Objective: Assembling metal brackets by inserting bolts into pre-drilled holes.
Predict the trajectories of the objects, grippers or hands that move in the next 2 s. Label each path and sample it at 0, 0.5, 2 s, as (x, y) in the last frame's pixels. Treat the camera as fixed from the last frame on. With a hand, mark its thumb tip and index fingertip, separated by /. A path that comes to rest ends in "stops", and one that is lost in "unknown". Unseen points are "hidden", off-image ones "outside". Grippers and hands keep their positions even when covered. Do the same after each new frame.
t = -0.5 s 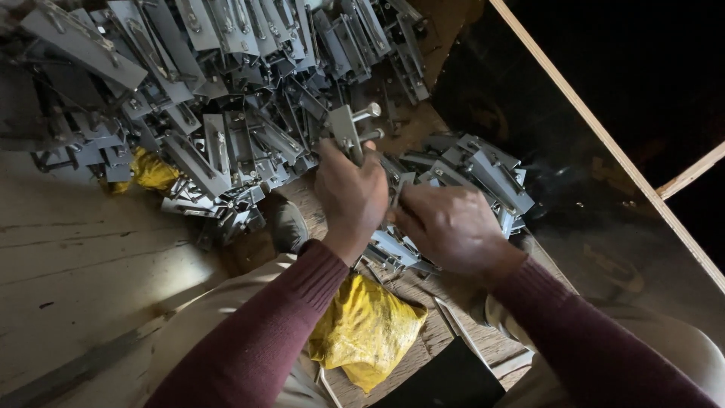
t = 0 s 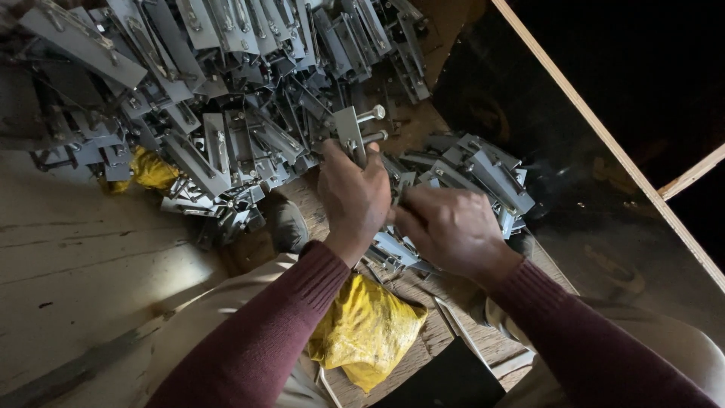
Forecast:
grey metal bracket with bolts: (356, 150) (382, 150) (406, 168)
left hand: (376, 150)/(352, 147) (397, 165)/(368, 140) (420, 184)/(395, 154)
right hand: (396, 217)/(414, 222) (417, 163)/(441, 145) (454, 142)/(443, 163)

